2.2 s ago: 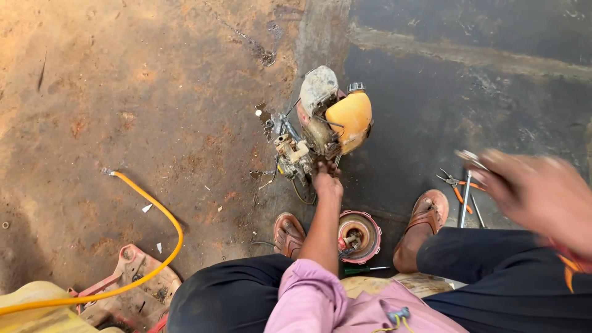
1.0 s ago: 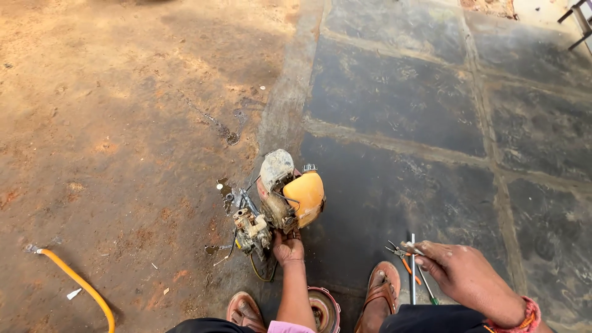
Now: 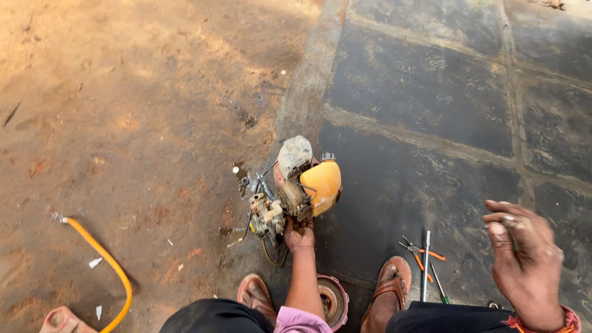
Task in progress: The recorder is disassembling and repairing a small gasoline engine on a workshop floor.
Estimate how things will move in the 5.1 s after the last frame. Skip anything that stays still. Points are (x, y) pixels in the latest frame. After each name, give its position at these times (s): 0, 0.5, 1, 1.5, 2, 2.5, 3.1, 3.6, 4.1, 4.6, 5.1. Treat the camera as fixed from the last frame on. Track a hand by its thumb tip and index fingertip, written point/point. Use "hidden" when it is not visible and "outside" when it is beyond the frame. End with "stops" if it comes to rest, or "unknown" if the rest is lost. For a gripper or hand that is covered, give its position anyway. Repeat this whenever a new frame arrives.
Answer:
small open-ended spanner: (504, 220) (425, 250) (477, 233) (550, 208) (578, 246) outside (412, 296) (411, 299) (414, 309) (416, 319) (429, 324)
left hand: (288, 217)/(290, 212) (287, 211)/(291, 206) (289, 207)/(292, 201) (293, 208)/(297, 201) (292, 208)/(294, 201) (291, 209)/(295, 204) (291, 210)/(295, 205) (289, 211)/(294, 206) (284, 216)/(287, 209) (281, 227)/(283, 223) (283, 231)/(286, 226)
right hand: (496, 221)/(493, 223) (435, 258)/(436, 251) outside (532, 212)/(537, 200) outside/(442, 327) outside (426, 302)/(392, 281) (425, 303)/(391, 280) (418, 306)/(385, 283) (428, 315)/(394, 299) (437, 317)/(396, 296)

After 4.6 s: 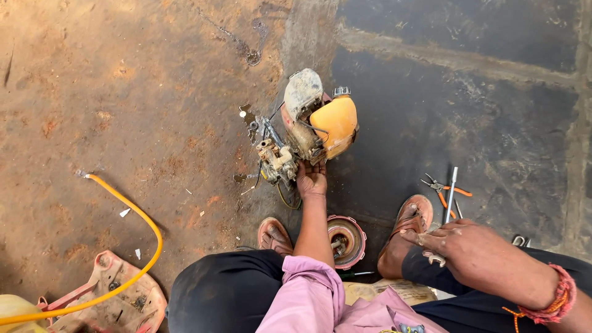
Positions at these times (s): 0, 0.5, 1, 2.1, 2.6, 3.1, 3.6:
small engine with red cover and yellow tank: (318, 116) (322, 120) (316, 120) (322, 126) (327, 134) (323, 140) (322, 146)
metal pump assembly: (275, 158) (275, 158) (275, 158) (273, 138) (290, 160) (294, 177) (298, 196)
small open-ended spanner: (435, 256) (447, 264) (448, 267) hidden hidden hidden hidden
left hand: (299, 161)/(302, 157) (302, 166)/(305, 160) (315, 181)/(315, 183) (292, 147)/(271, 145) (309, 165)/(295, 163) (322, 184)/(300, 176) (287, 191)/(305, 194)
right hand: (448, 254)/(412, 237) (458, 255)/(415, 234) (467, 261)/(417, 230) (283, 123)/(292, 100) (309, 135)/(309, 113) (320, 134)/(333, 115) (332, 129)/(346, 118)

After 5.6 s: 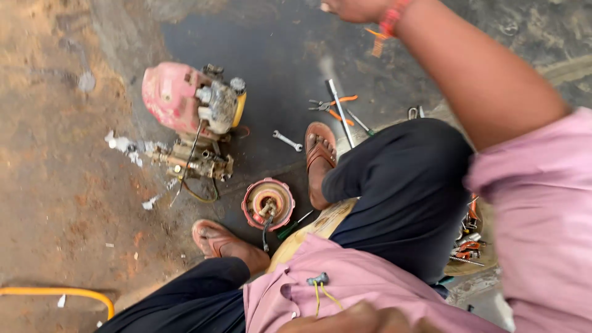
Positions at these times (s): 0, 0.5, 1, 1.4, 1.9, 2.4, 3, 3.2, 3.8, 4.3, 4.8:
small engine with red cover and yellow tank: (192, 100) (192, 100) (192, 100) (192, 100) (192, 100) (192, 100) (175, 162) (170, 166) (175, 162) (173, 156) (177, 153)
green-handled screwdriver: (363, 125) (346, 144) (336, 120) (220, 120) hidden hidden (141, 178) (151, 185) (165, 188) (164, 185) (172, 179)
L-shaped metal socket wrench: hidden hidden hidden hidden hidden (454, 179) (374, 110) (356, 114) (277, 130) (162, 196) (174, 172)

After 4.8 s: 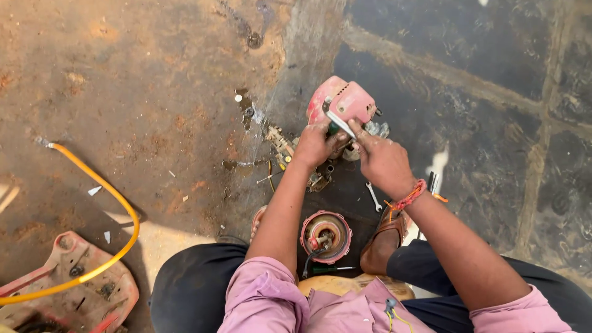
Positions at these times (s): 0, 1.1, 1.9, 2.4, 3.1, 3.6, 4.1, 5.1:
small engine with red cover and yellow tank: (346, 113) (345, 112) (346, 133) (355, 123) (387, 113) stops
metal pump assembly: (301, 162) (301, 162) (309, 169) (299, 171) (298, 177) (291, 169) (291, 165) (276, 160)
green-handled screwdriver: (333, 129) (335, 127) (289, 134) (289, 166) (276, 144) (303, 127) (315, 123) (355, 205)
L-shaped metal socket wrench: (341, 124) (351, 126) (354, 116) (374, 92) (430, 70) (442, 79) (441, 81) (451, 91)
left hand: (346, 136)/(336, 126) (342, 136)/(341, 121) (302, 137)/(286, 137) (298, 176)/(282, 155) (288, 145)/(281, 145) (312, 128)/(301, 129) (323, 126)/(315, 125) (356, 107)/(344, 108)
right hand: (359, 149)/(350, 122) (371, 150)/(366, 126) (358, 136)/(362, 127) (374, 113)/(379, 101) (421, 85)/(421, 82) (432, 93)/(430, 90) (431, 95)/(429, 93) (437, 103)/(436, 102)

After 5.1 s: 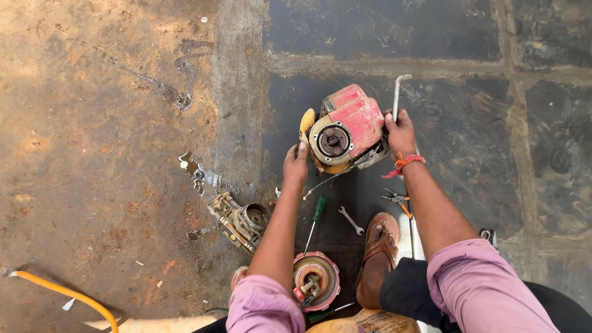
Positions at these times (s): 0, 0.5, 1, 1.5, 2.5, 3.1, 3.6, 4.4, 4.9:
L-shaped metal socket wrench: (396, 99) (401, 139) (418, 158) (350, 170) (408, 131) (381, 134) (403, 150) (372, 141) (385, 133)
left hand: (304, 145)/(296, 145) (332, 137)/(324, 136) (343, 148)/(329, 144) (341, 151)/(330, 147) (342, 149)/(330, 149) (342, 147)/(329, 146) (341, 143)/(330, 140) (340, 145)/(328, 143) (340, 148)/(328, 147)
right hand: (386, 115)/(385, 113) (393, 145)/(390, 146) (410, 157)/(406, 157) (354, 181)/(360, 170) (388, 143)/(401, 125) (383, 147)/(385, 142) (376, 162)/(374, 165) (369, 154)/(366, 165) (374, 149)/(369, 159)

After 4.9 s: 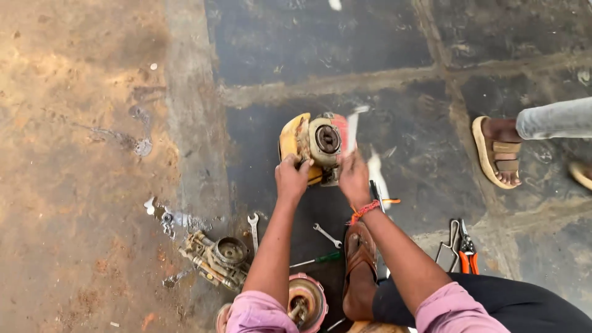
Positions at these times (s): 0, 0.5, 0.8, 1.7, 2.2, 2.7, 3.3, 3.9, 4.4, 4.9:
small engine with red cover and yellow tank: (316, 148) (313, 147) (315, 141) (314, 145) (316, 141) (315, 145) (315, 142) (315, 141) (301, 146) (301, 146)
metal pump assembly: (216, 259) (216, 259) (216, 259) (216, 259) (216, 259) (216, 259) (216, 259) (216, 259) (216, 259) (201, 266)
L-shaped metal socket wrench: (352, 134) (352, 133) (354, 128) (350, 143) (369, 135) (362, 151) (331, 143) (332, 165) (288, 202) (307, 204)
left hand: (310, 157)/(299, 158) (311, 156)/(298, 157) (310, 157)/(297, 159) (310, 156)/(299, 159) (310, 155)/(297, 156) (308, 159)/(296, 159) (308, 160)/(297, 163) (289, 163)/(280, 155) (170, 253)/(166, 261) (226, 263)/(220, 270)
right hand: (344, 151)/(341, 162) (341, 150)/(339, 157) (348, 148)/(342, 156) (350, 158)/(352, 163) (351, 159)/(347, 170) (338, 162)/(340, 174) (330, 157)/(334, 164) (324, 183)/(327, 189) (292, 212)/(298, 203) (225, 253)/(226, 246)

